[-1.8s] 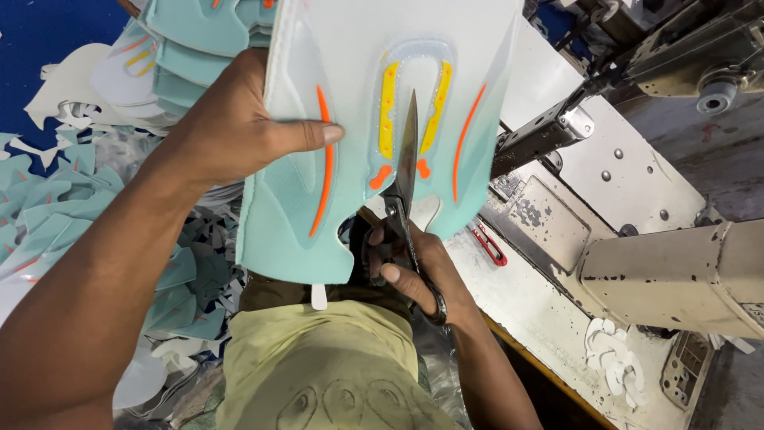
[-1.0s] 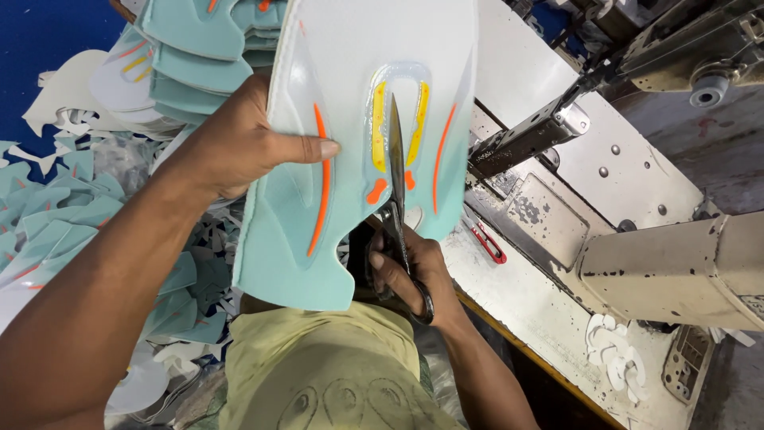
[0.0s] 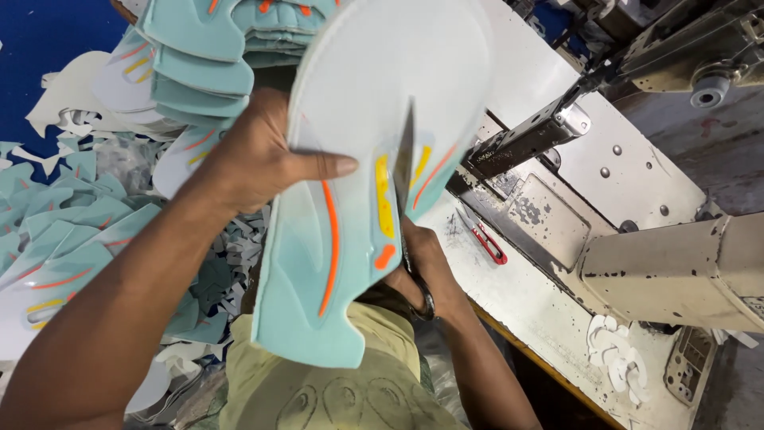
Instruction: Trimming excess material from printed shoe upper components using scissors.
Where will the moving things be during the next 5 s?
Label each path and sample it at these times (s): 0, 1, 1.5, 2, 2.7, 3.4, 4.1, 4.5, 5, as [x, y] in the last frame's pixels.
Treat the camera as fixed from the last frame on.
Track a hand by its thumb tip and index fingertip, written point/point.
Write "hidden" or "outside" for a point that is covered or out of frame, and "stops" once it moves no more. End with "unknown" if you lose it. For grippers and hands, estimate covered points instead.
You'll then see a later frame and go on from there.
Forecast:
black-handled metal scissors: [402, 209] [419, 143] [400, 153] [388, 157] [390, 166] [388, 150] [400, 144] [395, 152] [402, 168]
mint and white shoe upper: [382, 167] [404, 161] [387, 170] [378, 174] [399, 169] [391, 152] [385, 155] [380, 163] [386, 192]
left hand: [348, 165]/[352, 138] [364, 180]/[356, 119] [316, 170]/[318, 136] [321, 201]/[320, 164] [345, 206]/[345, 152] [332, 147]/[323, 123] [339, 160]/[323, 115] [340, 175]/[324, 127] [346, 196]/[333, 142]
right hand: [376, 258]/[376, 231] [385, 236]/[385, 212] [369, 242]/[371, 217] [385, 253]/[375, 255] [388, 283]/[384, 266] [409, 253]/[398, 239] [432, 236]/[408, 221] [442, 230]/[416, 216] [436, 237]/[416, 222]

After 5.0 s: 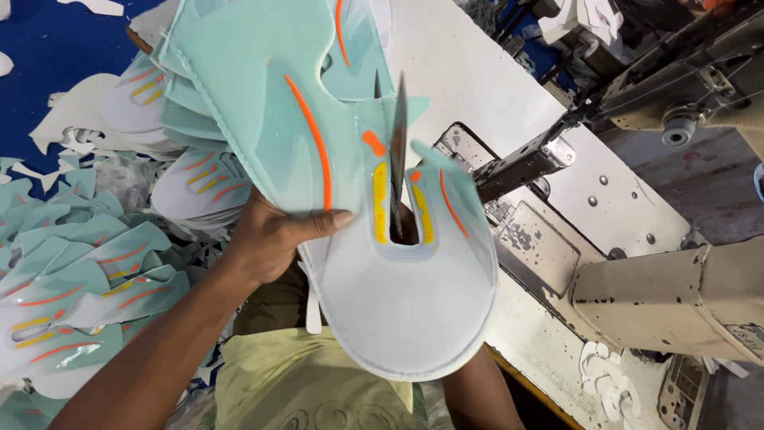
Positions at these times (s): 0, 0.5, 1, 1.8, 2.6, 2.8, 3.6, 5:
black-handled metal scissors: [398, 191] [396, 192] [391, 205] [374, 207] [358, 257] [378, 268] [379, 217] [422, 187]
mint and white shoe upper: [382, 215] [373, 217] [337, 230] [304, 226] [63, 281] stops
mint and white shoe upper: [356, 48] [356, 48] [356, 48] [356, 48] [356, 48] outside [340, 80] [341, 88]
left hand: [344, 220]/[333, 168] [331, 216]/[330, 170] [314, 199]/[316, 159] [291, 199]/[301, 141] [151, 58]/[111, 25] [242, 5]/outside [266, 143]/[261, 100] [338, 199]/[335, 174]
right hand: [430, 258]/[410, 244] [411, 262]/[400, 251] [403, 269]/[396, 260] [374, 278]/[374, 267] [351, 293]/[357, 281] [366, 312]/[374, 298] [363, 260]/[361, 229] [404, 267]/[397, 257]

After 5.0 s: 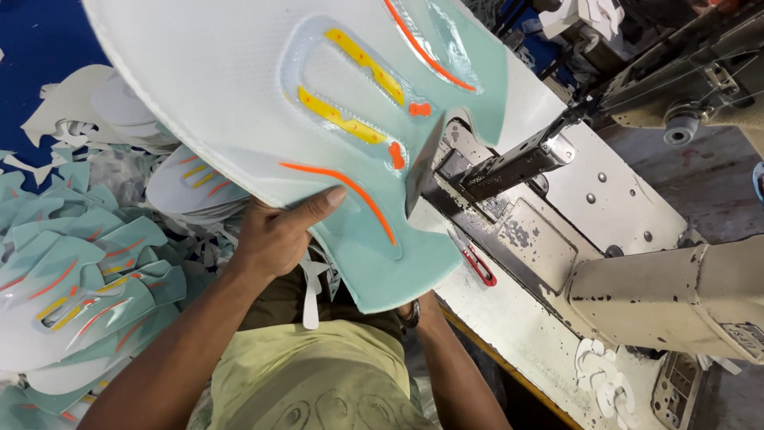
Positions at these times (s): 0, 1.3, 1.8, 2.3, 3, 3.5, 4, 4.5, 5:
black-handled metal scissors: [420, 185] [422, 180] [441, 188] [421, 224] [409, 227] [408, 233] [402, 237] [403, 241] [406, 234]
mint and white shoe upper: [334, 90] [357, 104] [372, 107] [387, 117] [407, 137] [408, 147] [404, 158] [401, 168] [398, 175]
left hand: [334, 202]/[330, 177] [338, 213]/[340, 181] [350, 206]/[355, 182] [343, 192]/[349, 166] [348, 160]/[355, 132] [346, 168]/[356, 131] [343, 179]/[353, 148] [343, 191]/[354, 155] [339, 199]/[353, 165]
right hand: [403, 266]/[395, 256] [418, 249]/[412, 251] [413, 229]/[408, 236] [390, 253]/[400, 241] [388, 281]/[389, 270] [387, 284]/[388, 276] [382, 284]/[383, 276] [381, 282]/[382, 274] [383, 270]/[380, 258]

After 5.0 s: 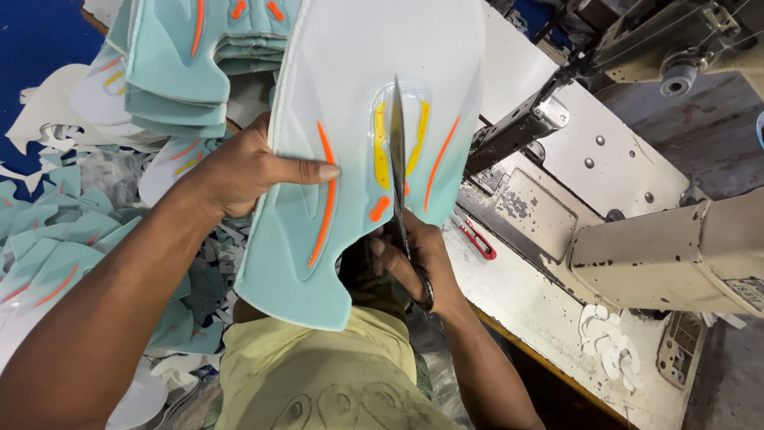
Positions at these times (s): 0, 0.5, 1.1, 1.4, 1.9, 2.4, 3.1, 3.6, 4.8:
black-handled metal scissors: [399, 209] [393, 215] [395, 191] [400, 170] [392, 161] [384, 126] [388, 174] [388, 156] [363, 155]
mint and white shoe upper: [382, 143] [373, 176] [372, 174] [373, 178] [380, 174] [361, 144] [355, 179] [357, 173] [359, 156]
left hand: [328, 176]/[340, 141] [339, 168]/[344, 139] [344, 169]/[350, 138] [348, 167]/[352, 132] [325, 151]/[323, 121] [327, 189]/[307, 138] [298, 159]/[299, 117] [308, 162]/[307, 122] [312, 179]/[309, 136]
right hand: [378, 246]/[374, 235] [376, 267]/[371, 234] [373, 252]/[373, 217] [372, 248]/[372, 224] [376, 234]/[372, 213] [367, 223]/[364, 199] [364, 239]/[363, 210] [373, 262]/[371, 235] [367, 252]/[372, 216]

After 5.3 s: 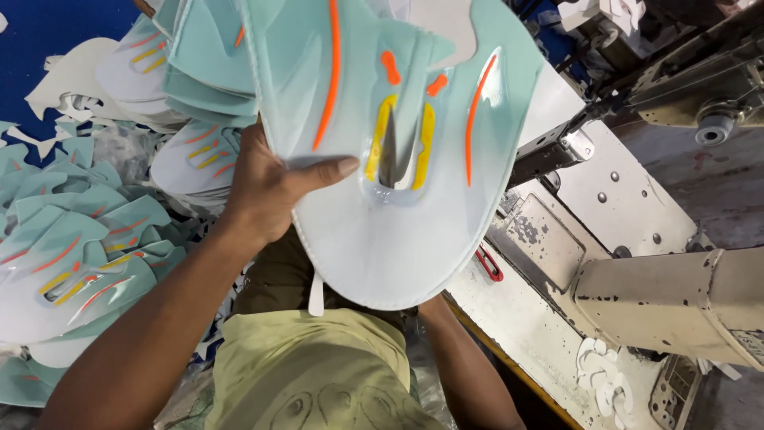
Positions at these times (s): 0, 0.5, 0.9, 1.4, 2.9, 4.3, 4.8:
black-handled metal scissors: [389, 161] [397, 155] [405, 154] [397, 160] [407, 172] [407, 165] [429, 157]
mint and white shoe upper: [396, 161] [385, 155] [397, 166] [397, 179] [371, 215] hidden hidden
left hand: [351, 169]/[341, 128] [360, 172]/[347, 135] [366, 188]/[351, 139] [369, 210]/[355, 163] [321, 220]/[332, 135] [311, 210]/[285, 180] unknown
right hand: [390, 249]/[396, 225] [397, 241]/[400, 217] [407, 242]/[407, 217] [412, 239]/[410, 217] [407, 268]/[408, 239] [388, 184]/[393, 172] [407, 177]/[411, 170]

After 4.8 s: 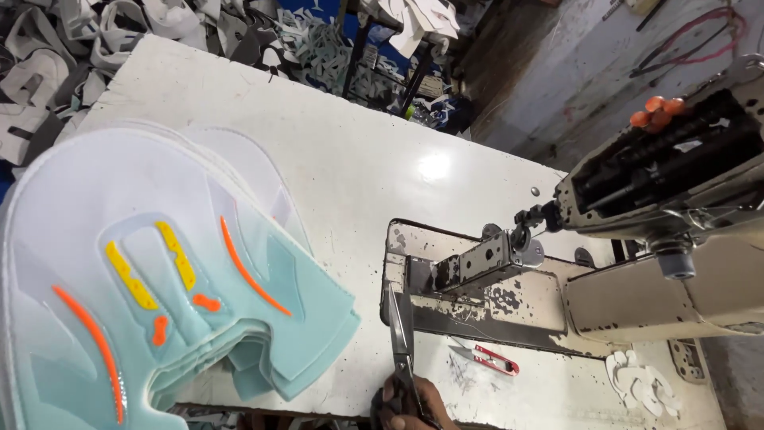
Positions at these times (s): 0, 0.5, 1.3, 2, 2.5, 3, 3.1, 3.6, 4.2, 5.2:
black-handled metal scissors: [402, 364] [400, 380] [433, 426] [424, 418] outside outside [390, 428] [392, 364] [391, 367] outside
mint and white shoe upper: [155, 269] [155, 269] [155, 269] [155, 240] [308, 346] [266, 344] [274, 339] [266, 352] [276, 353] [344, 377]
right hand: [395, 418]/[391, 390] outside/[386, 413] outside outside outside outside outside outside outside outside

